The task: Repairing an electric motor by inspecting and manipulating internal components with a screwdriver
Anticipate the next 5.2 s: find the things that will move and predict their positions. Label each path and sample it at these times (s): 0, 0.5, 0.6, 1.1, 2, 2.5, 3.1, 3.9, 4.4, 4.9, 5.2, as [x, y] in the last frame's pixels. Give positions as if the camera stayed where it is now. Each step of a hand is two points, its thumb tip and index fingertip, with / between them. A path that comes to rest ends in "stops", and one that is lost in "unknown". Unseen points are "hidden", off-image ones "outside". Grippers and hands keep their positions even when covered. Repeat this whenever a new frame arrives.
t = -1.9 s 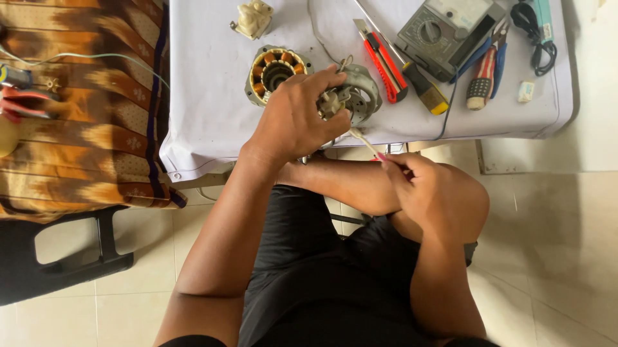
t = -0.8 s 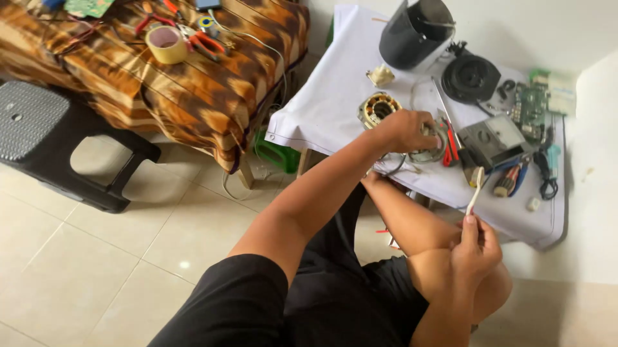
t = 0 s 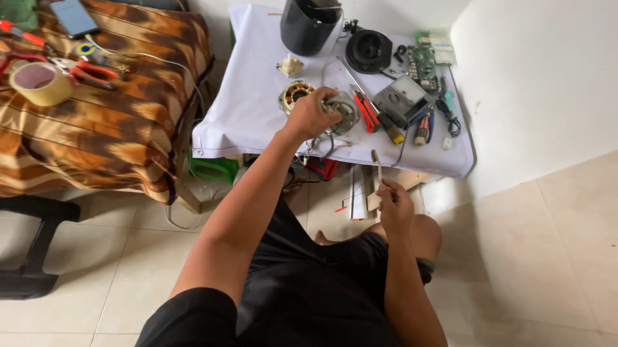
white and pink toothbrush: [380, 176] [374, 135] [374, 141] [375, 122] [375, 145] [375, 156] [383, 144] [373, 175] [367, 192] [391, 189] [369, 172]
dark plastic stool: hidden hidden hidden hidden hidden hidden hidden hidden hidden [298, 228] [290, 203]
right hand: [382, 186]/[383, 182] [379, 142]/[378, 137] [381, 146]/[379, 142] [376, 130]/[375, 126] unknown

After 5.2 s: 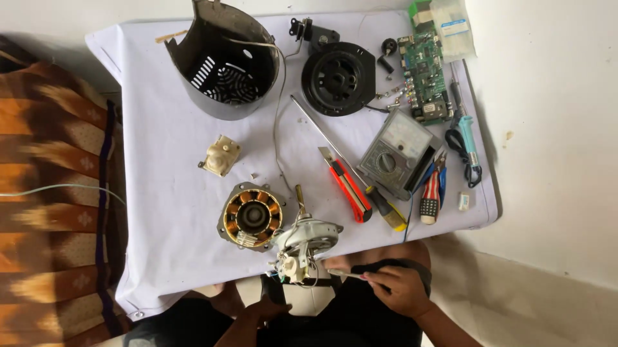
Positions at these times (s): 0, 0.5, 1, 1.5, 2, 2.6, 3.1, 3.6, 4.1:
white and pink toothbrush: [357, 277] [363, 266] [373, 276] [352, 289] [330, 286] [359, 274] [348, 283] [332, 285] [353, 277]
grey metal motor housing with shaft and wires: [305, 245] [305, 245] [305, 245] [305, 245] [305, 245] [305, 245] [305, 245] [305, 245] [319, 245]
dark plastic stool: [274, 288] [297, 267] [294, 280] [285, 282] [290, 285] stops
left hand: [291, 308]/[275, 302] [297, 277]/[290, 266] [295, 287]/[282, 269] [288, 283]/[279, 266] [287, 275]/[283, 261] [290, 283]/[281, 268] [312, 298]/[301, 276] [325, 267]/[323, 245] [318, 232]/[323, 217]
right hand: [370, 279]/[365, 274] [372, 270]/[366, 266] [373, 288]/[373, 282] [357, 298]/[356, 294] [337, 288]/[332, 283] [367, 284]/[365, 277] [355, 290]/[353, 287] [338, 290]/[336, 282] [361, 285]/[359, 277]

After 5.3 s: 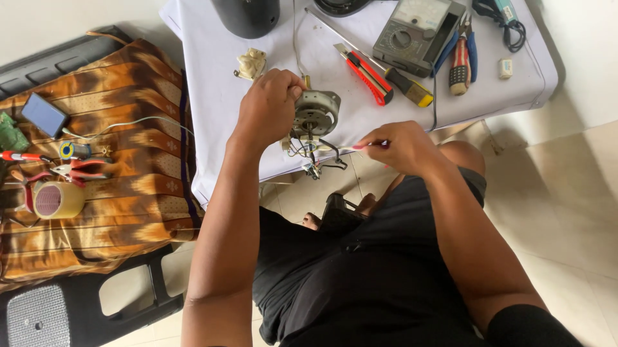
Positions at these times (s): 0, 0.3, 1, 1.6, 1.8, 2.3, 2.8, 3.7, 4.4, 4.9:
white and pink toothbrush: [353, 147] [379, 152] [364, 162] [341, 178] [341, 177] [345, 178] [355, 175] [338, 188] [346, 187] [343, 190]
small black capacitor: hidden hidden hidden [310, 177] [310, 177] [310, 178] [303, 180] [297, 187] [296, 187] [303, 186]
left hand: [296, 89]/[302, 91] [296, 89]/[306, 91] [284, 119]/[284, 103] [293, 188]/[289, 188] [294, 189]/[292, 188] [310, 183]/[313, 173] [303, 182]/[310, 177] [306, 190]/[304, 186] [321, 192]/[299, 185] [322, 193]/[301, 180]
right hand: [369, 150]/[364, 143] [393, 158]/[390, 151] [369, 167]/[369, 164] [345, 180]/[350, 177] [345, 179]/[349, 175] [348, 180]/[351, 174] [356, 180]/[361, 174] [342, 191]/[344, 184] [346, 193]/[349, 189] [347, 192]/[349, 188]

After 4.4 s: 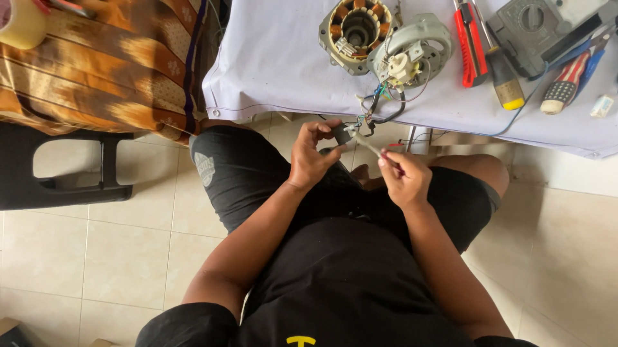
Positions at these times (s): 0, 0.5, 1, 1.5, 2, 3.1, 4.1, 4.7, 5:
white and pink toothbrush: [379, 153] [375, 155] [375, 154] [388, 152] [398, 136] [403, 123] [378, 148] [409, 130] [401, 124]
small black capacitor: [342, 134] [351, 137] [348, 140] [348, 135] [350, 139] [344, 143] [326, 134] [330, 133] [335, 131]
left hand: [350, 147]/[330, 130] [350, 149]/[334, 125] [338, 144]/[340, 129] [334, 142]/[338, 129] [340, 146]/[346, 132] [342, 148]/[349, 129] [315, 129]/[333, 122] stops
right hand: [376, 160]/[380, 156] [377, 159]/[381, 156] [376, 159]/[382, 157] [388, 156]/[394, 153] [403, 142]/[409, 135] [403, 136]/[409, 128] [379, 153]/[386, 148] [407, 139]/[411, 139] [403, 131]/[408, 128]

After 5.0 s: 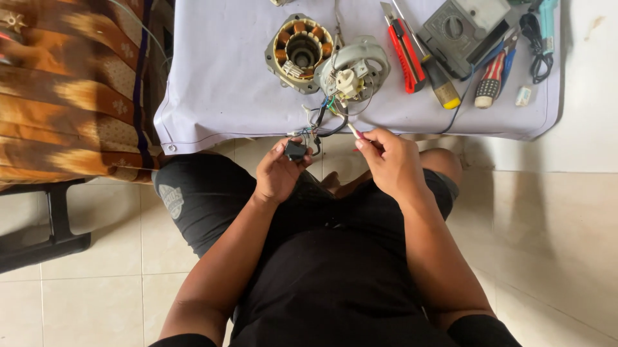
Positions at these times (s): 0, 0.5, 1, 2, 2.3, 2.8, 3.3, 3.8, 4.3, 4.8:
white and pink toothbrush: [357, 134] [362, 144] [389, 159] [405, 103] [405, 79] [404, 137] [398, 157] [332, 167] [321, 171] [391, 148]
small black capacitor: [295, 150] [290, 150] [291, 148] [296, 146] [302, 145] [300, 142] [298, 142] [300, 142] [296, 143] [302, 139]
left hand: [280, 146]/[297, 137] [275, 147]/[292, 138] [275, 146]/[291, 136] [280, 145]/[296, 138] [285, 141]/[302, 135] [287, 141]/[297, 137] [287, 143]/[295, 143] [293, 136]/[293, 139] stops
right hand: [360, 141]/[364, 136] [364, 152]/[370, 149] [398, 162]/[402, 161] [417, 113]/[410, 101] [420, 94]/[412, 84] [405, 156]/[403, 145] [399, 172]/[404, 162] [340, 173]/[342, 172] [325, 175]/[326, 173] [385, 159]/[381, 152]

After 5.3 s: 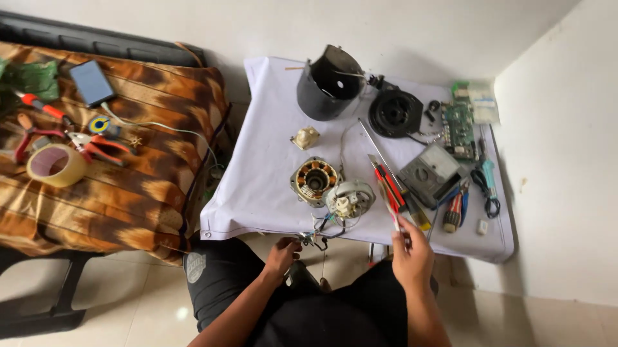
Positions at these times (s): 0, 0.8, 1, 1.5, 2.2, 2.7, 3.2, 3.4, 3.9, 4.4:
white and pink toothbrush: [394, 214] [367, 183] stops
long screwdriver with black and yellow handle: [405, 193] [415, 192] [441, 208] [417, 287] [398, 294] [395, 294] [394, 294] [398, 293] [396, 272] [397, 265]
left hand: [299, 243]/[298, 243] [341, 229]/[339, 213] [355, 217]/[354, 199] stops
right hand: [395, 234]/[400, 217] [432, 222]/[441, 211] [466, 243]/[465, 235] [422, 310]/[421, 287] [406, 314]/[406, 292] [402, 313]/[402, 292] [401, 313]/[401, 291] [414, 303]/[395, 297] [408, 276]/[397, 280] [407, 273]/[402, 265]

